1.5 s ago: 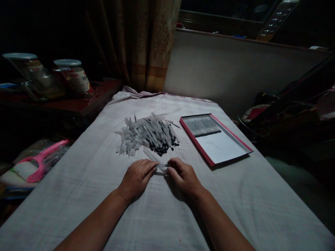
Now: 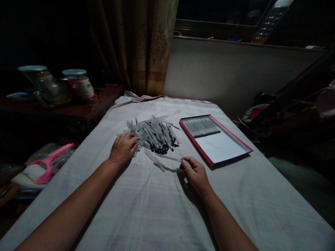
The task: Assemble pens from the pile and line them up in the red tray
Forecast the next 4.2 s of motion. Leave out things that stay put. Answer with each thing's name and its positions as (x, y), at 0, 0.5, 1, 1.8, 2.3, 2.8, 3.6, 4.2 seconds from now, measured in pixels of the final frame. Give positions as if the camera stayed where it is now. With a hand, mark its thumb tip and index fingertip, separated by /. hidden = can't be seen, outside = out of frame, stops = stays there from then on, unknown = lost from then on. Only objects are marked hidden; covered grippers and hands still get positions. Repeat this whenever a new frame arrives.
translucent pen with black end: (171, 158) (172, 158) (172, 158) (165, 162) (161, 170) (189, 148) (216, 122) (218, 126)
left hand: (137, 143)/(139, 140) (136, 149)/(138, 144) (137, 144)/(138, 141) (152, 162)/(152, 161) (154, 168)/(156, 170) (149, 157)/(148, 150) (140, 151)/(142, 150) (141, 151)/(143, 150)
right hand: (182, 160)/(180, 164) (183, 158)/(182, 158) (183, 159)/(182, 158) (180, 161)/(178, 161) (170, 172)/(167, 177) (197, 152)/(193, 152) (222, 127)/(224, 130) (226, 134)/(226, 135)

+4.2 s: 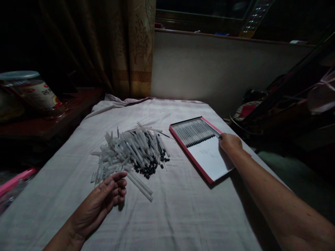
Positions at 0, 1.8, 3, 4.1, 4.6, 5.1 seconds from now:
thin black ink refill: hidden hidden hidden hidden (166, 157) (178, 155)
left hand: (118, 181)/(124, 175) (117, 181)/(124, 175) (120, 182)/(124, 175) (134, 199)/(136, 191) (128, 192)/(134, 184) (127, 192)/(132, 183)
right hand: (222, 139)/(221, 139) (217, 135)/(217, 134) (178, 145)/(175, 143) (161, 172)/(159, 170) (172, 167)/(174, 167) (184, 171)/(183, 172)

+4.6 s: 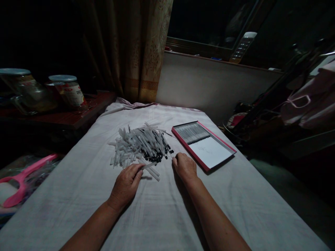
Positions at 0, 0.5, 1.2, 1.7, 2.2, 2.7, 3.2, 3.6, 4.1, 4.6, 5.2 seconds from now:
translucent pen with black end: (145, 167) (146, 167) (143, 165) (146, 170) (146, 167) (150, 170) (151, 172) (153, 175) stops
thin black ink refill: (170, 151) (180, 149) (170, 164) (164, 169) hidden hidden hidden hidden hidden hidden hidden
left hand: (142, 171)/(146, 167) (142, 171)/(144, 166) (138, 169)/(142, 164) (140, 172)/(146, 167) (140, 172)/(144, 165) (143, 174)/(148, 168) (145, 177)/(150, 170) (147, 178)/(151, 173) stops
right hand: (175, 158)/(176, 159) (185, 161)/(184, 162) (185, 163)/(183, 164) (178, 167)/(175, 168) (168, 158)/(166, 156) (165, 169)/(163, 166) (163, 175)/(159, 172) (163, 174)/(163, 184) (164, 176)/(162, 176) stops

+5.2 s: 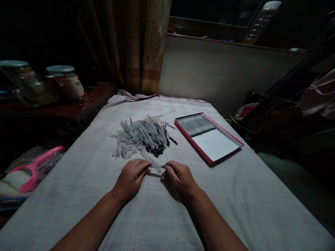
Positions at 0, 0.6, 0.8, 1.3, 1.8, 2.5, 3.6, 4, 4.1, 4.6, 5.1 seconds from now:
translucent pen with black end: (155, 167) (155, 167) (155, 166) (156, 167) (154, 167) (157, 160) (154, 161) (155, 164) (156, 164) (157, 159) (152, 161)
left hand: (148, 169)/(152, 165) (148, 169)/(152, 165) (147, 169)/(152, 165) (147, 170)/(153, 165) (146, 169)/(150, 165) (130, 157)/(129, 155) (136, 162)/(140, 158) (136, 165)/(143, 160) (137, 165)/(145, 160) (136, 155)/(134, 155) (138, 156)/(137, 156)
right hand: (166, 168)/(163, 169) (165, 169)/(163, 172) (165, 169)/(164, 174) (165, 167)/(166, 175) (166, 167)/(163, 169) (170, 162)/(168, 165) (170, 164)/(167, 165) (171, 164)/(168, 164) (171, 163)/(168, 163) (173, 162)/(169, 159) (167, 165)/(163, 162)

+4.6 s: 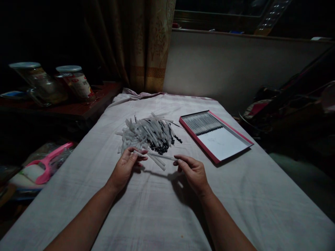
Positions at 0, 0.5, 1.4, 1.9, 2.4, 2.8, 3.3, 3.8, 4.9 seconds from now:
translucent pen with black end: (161, 157) (156, 159) (152, 163) (154, 161) (192, 127) (186, 124) (187, 126) (186, 127) hidden
left hand: (140, 152)/(138, 152) (142, 153)/(141, 153) (148, 157)/(143, 157) (150, 156)/(146, 157) (145, 153)/(145, 150) (144, 154)/(146, 151) stops
right hand: (177, 160)/(173, 157) (171, 163)/(167, 159) (163, 170)/(160, 174) (163, 169)/(159, 173) (198, 130)/(195, 130) (190, 125)/(188, 129) (192, 134)/(191, 132) (185, 134)/(189, 131) (177, 136)/(177, 136)

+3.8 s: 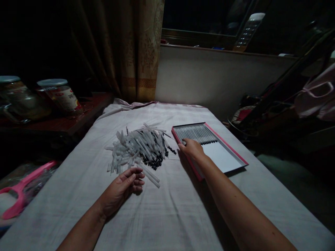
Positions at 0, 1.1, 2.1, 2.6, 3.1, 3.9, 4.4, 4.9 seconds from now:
translucent pen with black end: hidden hidden (165, 146) (149, 172) (143, 174) stops
thin black ink refill: hidden hidden hidden hidden hidden (159, 145) (170, 157) (169, 166)
right hand: (179, 145)/(182, 141) (171, 147)/(171, 148) (167, 155)/(167, 156) (163, 169)/(161, 173) (169, 160)/(163, 156) (162, 150)/(164, 151) (183, 156)/(181, 156) (187, 157)/(186, 159)

